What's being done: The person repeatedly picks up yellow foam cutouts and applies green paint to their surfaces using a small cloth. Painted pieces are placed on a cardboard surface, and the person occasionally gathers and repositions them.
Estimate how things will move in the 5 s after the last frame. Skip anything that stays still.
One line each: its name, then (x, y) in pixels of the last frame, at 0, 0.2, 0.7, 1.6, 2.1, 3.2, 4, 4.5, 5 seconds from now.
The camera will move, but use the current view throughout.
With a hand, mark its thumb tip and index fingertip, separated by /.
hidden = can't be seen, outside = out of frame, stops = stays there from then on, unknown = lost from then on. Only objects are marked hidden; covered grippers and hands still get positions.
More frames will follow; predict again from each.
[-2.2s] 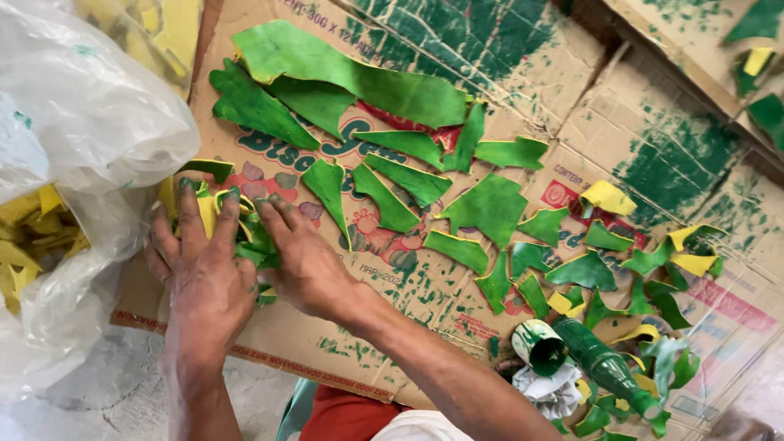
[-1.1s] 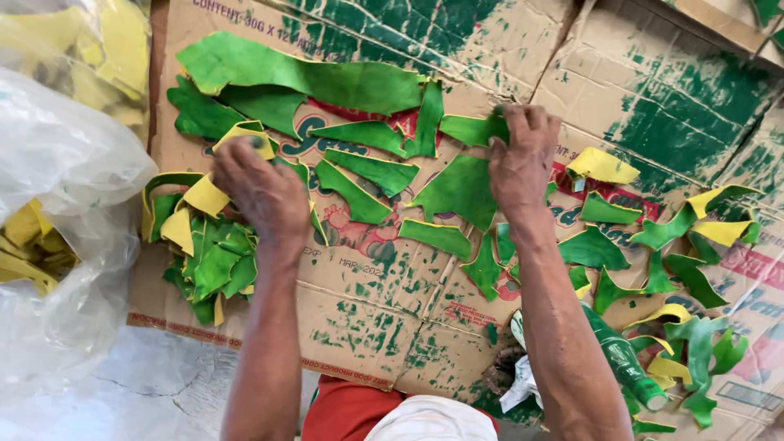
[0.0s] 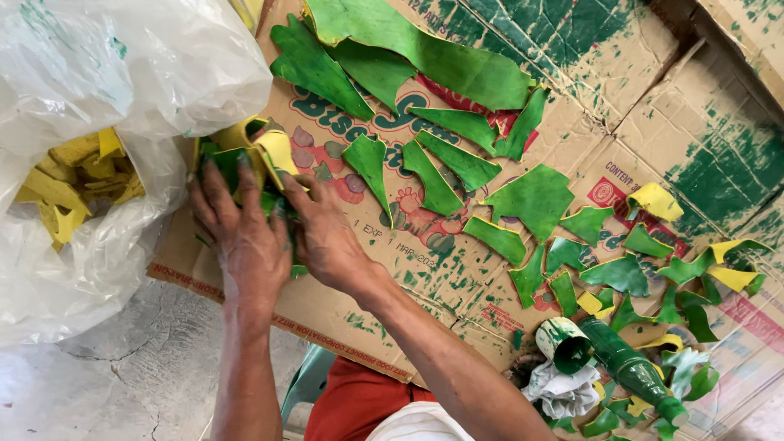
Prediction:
curled yellow foam cutout: (655, 201) (655, 201) (655, 201) (660, 152) (719, 207) (651, 206) (638, 236) (638, 244) (722, 212)
bunch of small yellow and green foam cutouts: (725, 266) (725, 266) (725, 266) (728, 229) (706, 238) (651, 267) (619, 261) (722, 282) outside
small green foam wedge: (646, 243) (646, 243) (646, 243) (646, 243) (646, 243) (639, 208) hidden hidden hidden
dark green triangular foam cutout: (617, 274) (617, 274) (617, 274) (617, 274) (617, 274) (617, 274) (620, 245) (620, 256) (727, 257)
left hand: (281, 213)/(246, 157) (281, 209)/(245, 154) (420, 190)/(423, 127) (677, 148)/(693, 138) (742, 224)/(763, 198) (681, 192)/(688, 191) (665, 222)/(677, 220) (658, 229)/(668, 226) outside
right hand: (300, 225)/(285, 172) (299, 224)/(288, 170) (418, 201)/(431, 151) outside (773, 256)/outside (714, 287)/(732, 269) (675, 268)/(691, 267) outside outside

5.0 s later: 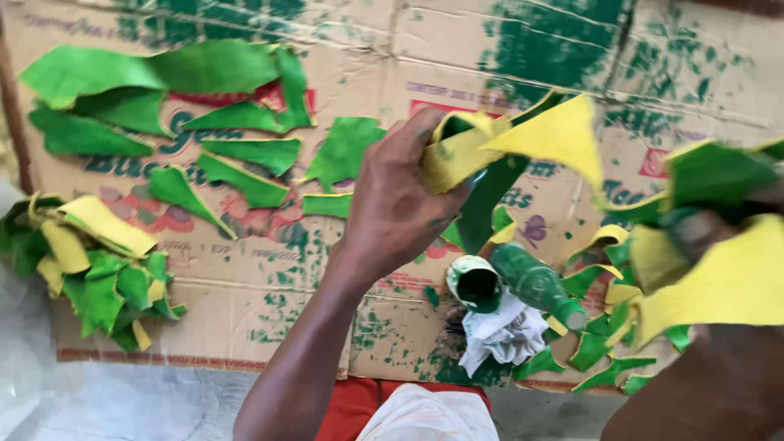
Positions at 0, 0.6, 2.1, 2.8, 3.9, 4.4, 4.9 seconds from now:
long wide green foam cutout: (153, 70) (153, 70) (153, 70) (153, 70) (196, 75) (229, 293) (316, 310)
narrow green foam strip: (293, 88) (293, 88) (294, 70) (227, 116) hidden hidden hidden
long triangular green foam cutout: (257, 152) (257, 152) (257, 152) (257, 171) (91, 288) stops
bunch of small yellow and green foam cutouts: (698, 233) (87, 361) hidden hidden hidden hidden hidden
left hand: (468, 180)/(456, 138) (34, 371)/outside (181, 166)/(180, 145) (177, 174)/(179, 157) (92, 275)/(53, 240) (198, 322)/(184, 297) (325, 293)/(320, 273)
right hand: (666, 208)/(689, 196) (93, 378)/(100, 337) (256, 95)/(259, 84) (214, 136)/(191, 107) (141, 134)/(84, 90) (227, 353)/(214, 305) (351, 326)/(354, 284)

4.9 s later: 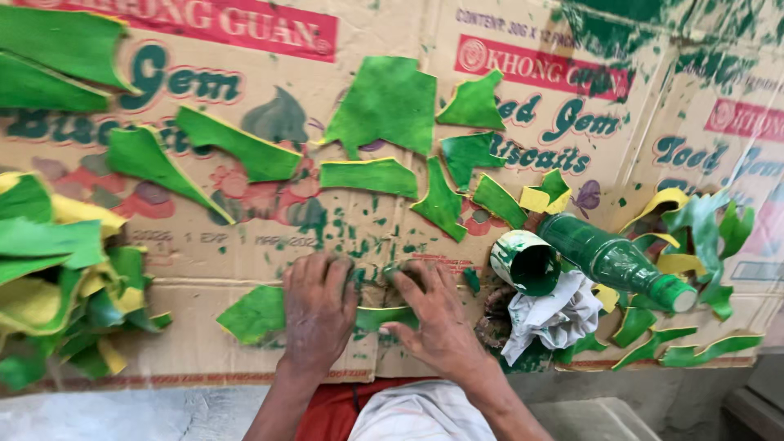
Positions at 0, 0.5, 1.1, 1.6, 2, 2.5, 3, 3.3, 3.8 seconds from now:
long wide green foam cutout: (325, 314) (359, 302) (361, 320) (368, 328) (364, 315) (392, 363) (387, 310) stops
small paint-soaked green cloth: (472, 281) (472, 281) (472, 281) (472, 281) (472, 281) (488, 269) (548, 278) (549, 245) hidden
left hand: (354, 288)/(349, 263) (375, 277)/(364, 257) (381, 305)/(370, 286) (398, 340)/(394, 327) (406, 337)/(410, 316) (393, 409)/(388, 399) (386, 328)/(362, 299) (386, 323)/(384, 305) (382, 322)/(379, 302)
right hand: (386, 329)/(392, 276) (399, 307)/(405, 275) (405, 329)/(406, 289) (502, 329)/(512, 326) (514, 333)/(524, 326) (498, 303)/(507, 293) (552, 316)/(564, 311) (560, 277)/(560, 270) (563, 253)/(551, 247)

